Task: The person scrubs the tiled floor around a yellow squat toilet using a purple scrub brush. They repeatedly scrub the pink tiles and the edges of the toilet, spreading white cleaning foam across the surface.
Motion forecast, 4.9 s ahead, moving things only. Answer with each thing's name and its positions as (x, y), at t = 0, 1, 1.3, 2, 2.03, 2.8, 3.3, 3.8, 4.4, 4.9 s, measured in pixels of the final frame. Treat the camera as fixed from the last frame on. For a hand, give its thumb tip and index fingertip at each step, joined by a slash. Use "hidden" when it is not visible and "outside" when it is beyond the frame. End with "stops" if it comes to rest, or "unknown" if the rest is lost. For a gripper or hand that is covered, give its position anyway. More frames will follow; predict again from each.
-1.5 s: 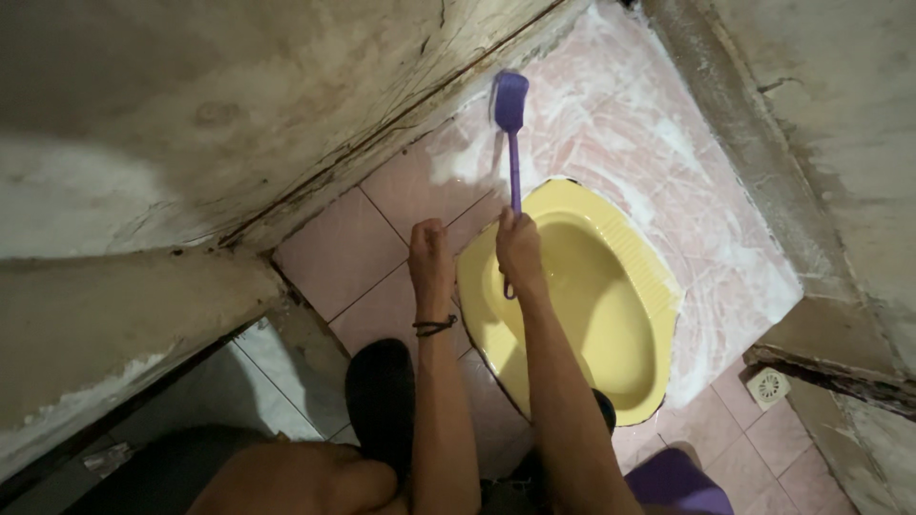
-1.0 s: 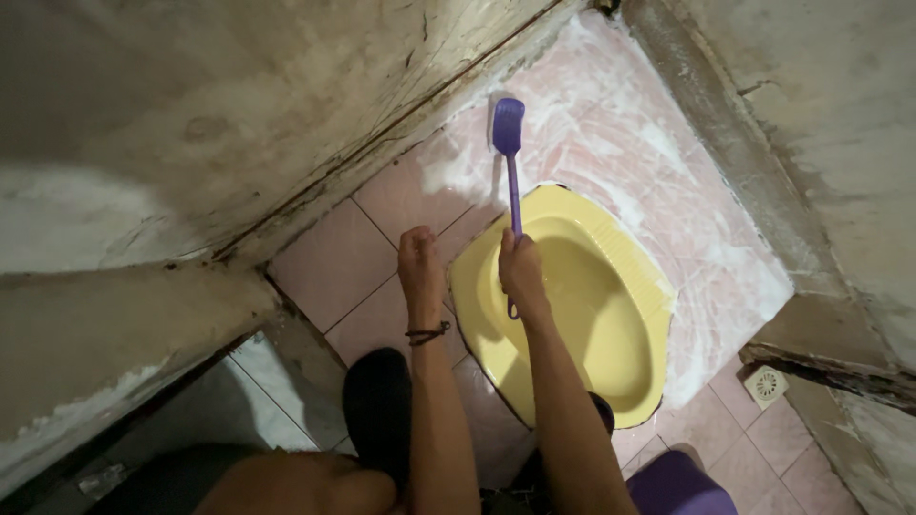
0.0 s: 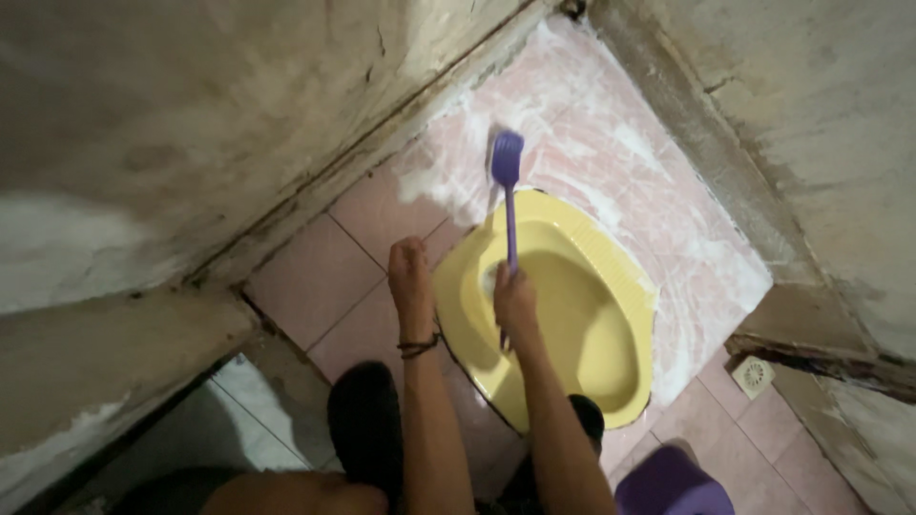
purple long-handled scrub brush: (510, 206) (504, 206) (473, 234) (526, 196) (524, 202) (495, 236) (508, 232) (535, 197) (533, 205) (556, 176)
left hand: (412, 246)/(420, 248) (405, 244)/(416, 247) (406, 242)/(415, 246) (408, 242)/(416, 243) (408, 242)/(417, 242) (414, 236)/(423, 242) (423, 236)/(431, 240) stops
right hand: (502, 271)/(503, 286) (501, 272)/(497, 287) (475, 294)/(480, 309) (518, 250)/(511, 274) (512, 261)/(506, 283) (491, 294)/(493, 307) (510, 295)/(495, 301) (529, 248)/(525, 260) (523, 255)/(518, 268) (550, 216)/(541, 240)

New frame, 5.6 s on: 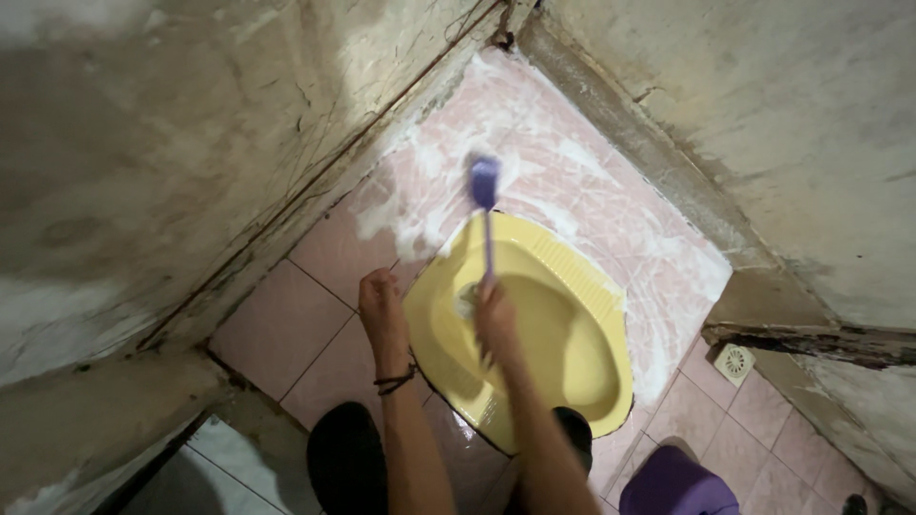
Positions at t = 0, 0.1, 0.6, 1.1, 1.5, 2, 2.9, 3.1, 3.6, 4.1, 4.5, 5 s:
purple long-handled scrub brush: (488, 229) (454, 264) (464, 224) (476, 191) (471, 194) (441, 225) (465, 190) (442, 214) (446, 193) (434, 212) (474, 163) (489, 146)
right hand: (486, 281)/(482, 300) (457, 318)/(457, 335) (467, 276)/(469, 295) (477, 235)/(476, 259) (479, 244)/(480, 265) (453, 279)/(463, 289) (475, 241)/(478, 263) (468, 270)/(480, 274) (483, 226)/(490, 226) (476, 241)/(485, 246) (500, 201)/(512, 210) (511, 178)/(526, 188)

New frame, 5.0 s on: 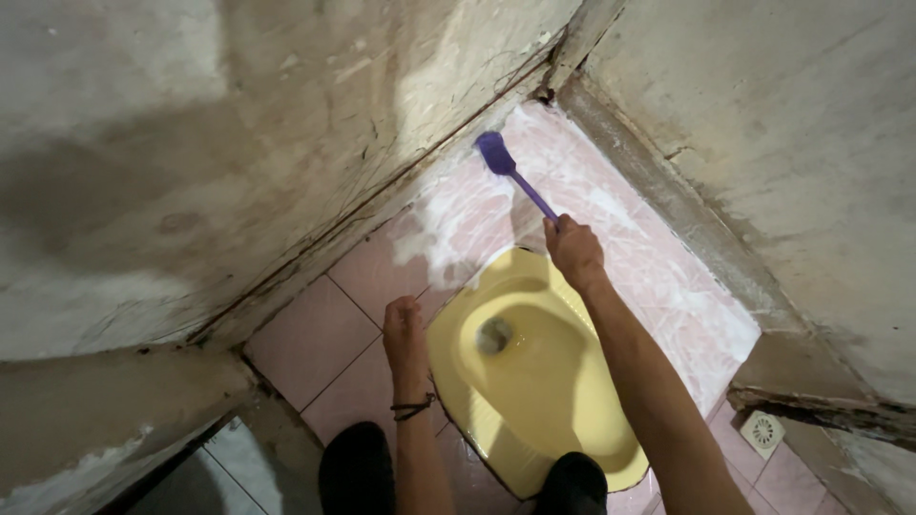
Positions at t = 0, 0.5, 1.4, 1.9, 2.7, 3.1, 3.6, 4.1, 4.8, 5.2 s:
purple long-handled scrub brush: (524, 185) (511, 207) (439, 259) (476, 236) (404, 299) (409, 288) (433, 277) (433, 278) (437, 272) (409, 294)
left hand: (408, 300)/(414, 302) (413, 302)/(415, 302) (385, 298)/(391, 301) (388, 302)/(394, 301) (365, 308)/(376, 305) (353, 314)/(363, 308) (363, 309)/(373, 305) (363, 308)/(375, 304) (353, 311)/(363, 306) (354, 309)/(364, 305)
right hand: (544, 215)/(556, 225) (528, 245)/(540, 258) (463, 302)/(474, 316) (491, 282)/(503, 293) (442, 340)/(458, 340) (449, 330)/(460, 329) (461, 322)/(473, 330) (460, 335)/(463, 325) (464, 318)/(479, 322) (451, 340)/(462, 340)

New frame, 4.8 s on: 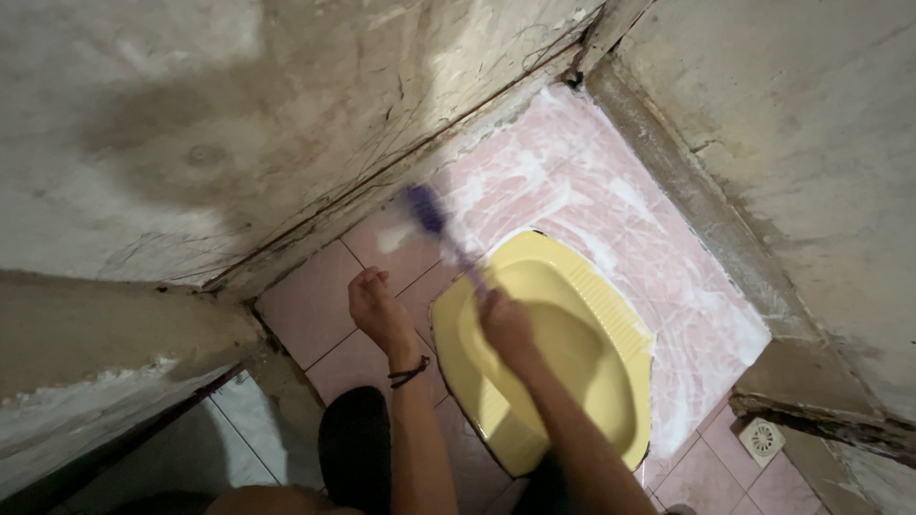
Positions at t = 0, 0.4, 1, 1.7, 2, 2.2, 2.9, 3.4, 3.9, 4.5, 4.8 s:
purple long-handled scrub brush: (454, 248) (424, 267) (489, 246) (410, 291) (497, 243) (430, 289) (500, 246) (520, 252) (529, 257) (489, 283) (517, 265)
right hand: (476, 296)/(491, 301) (461, 316)/(472, 318) (506, 300)/(511, 313) (452, 342)/(462, 345) (506, 299)/(514, 308) (465, 338)/(477, 344) (514, 303)/(524, 313) (532, 301)/(541, 314) (543, 314)/(551, 323) (523, 339)/(529, 341) (548, 319)/(554, 328)

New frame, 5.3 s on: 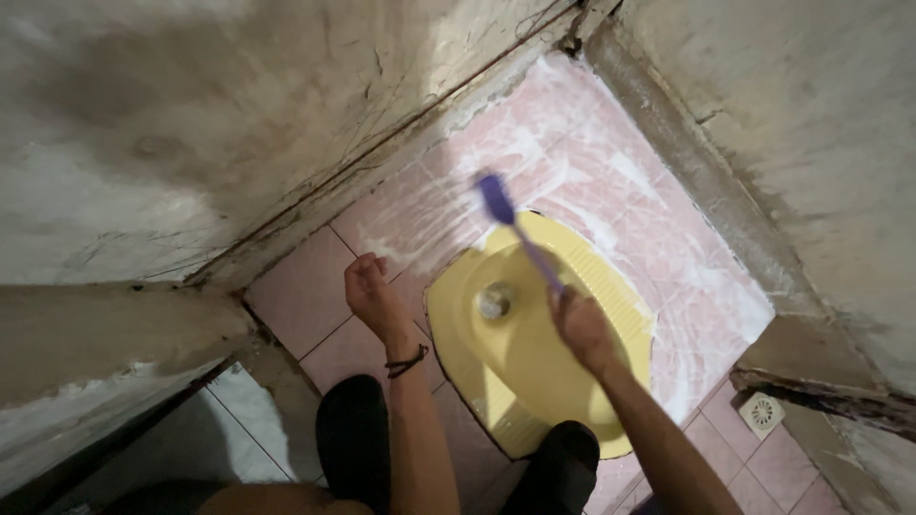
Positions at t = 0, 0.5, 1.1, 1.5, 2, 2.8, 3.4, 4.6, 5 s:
purple long-handled scrub brush: (524, 239) (519, 247) (527, 240) (522, 240) (533, 238) (462, 257) (468, 208) (494, 197) (497, 198)
left hand: (366, 263)/(375, 260) (370, 263)/(379, 261) (368, 262)/(378, 260) (368, 262)/(377, 260) (371, 261)/(381, 259) (386, 259)/(396, 259) (390, 259)/(399, 257) (407, 255)/(416, 257) (405, 256)/(414, 257)
right hand: (551, 301)/(562, 305) (547, 310)/(554, 297) (544, 303)/(559, 310) (547, 299)/(559, 305) (560, 295)/(571, 305) (501, 318)/(505, 317) (496, 255)/(508, 270) stops

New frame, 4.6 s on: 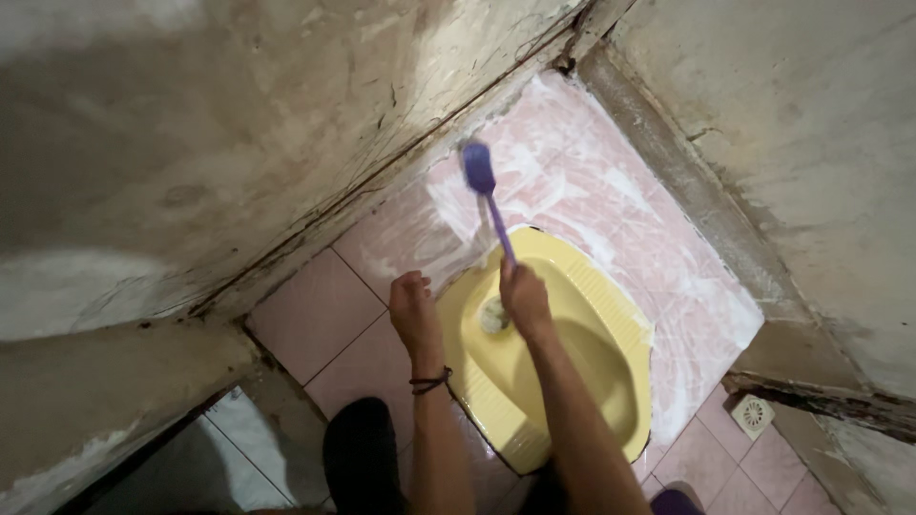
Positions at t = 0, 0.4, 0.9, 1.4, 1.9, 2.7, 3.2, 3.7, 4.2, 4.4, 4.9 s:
purple long-handled scrub brush: (495, 213) (498, 213) (475, 258) (483, 274) (492, 265) (531, 225) (525, 240) (511, 241) (490, 236) (524, 186) (512, 189)
right hand: (505, 263)/(510, 284) (500, 264)/(506, 280) (482, 317)/(487, 326) (486, 327)/(491, 342) (493, 320)/(494, 334) (527, 273)/(525, 290) (526, 291)/(521, 305) (511, 289)/(515, 307) (495, 288)/(501, 300) (519, 232)/(517, 258) (509, 228)/(516, 247)

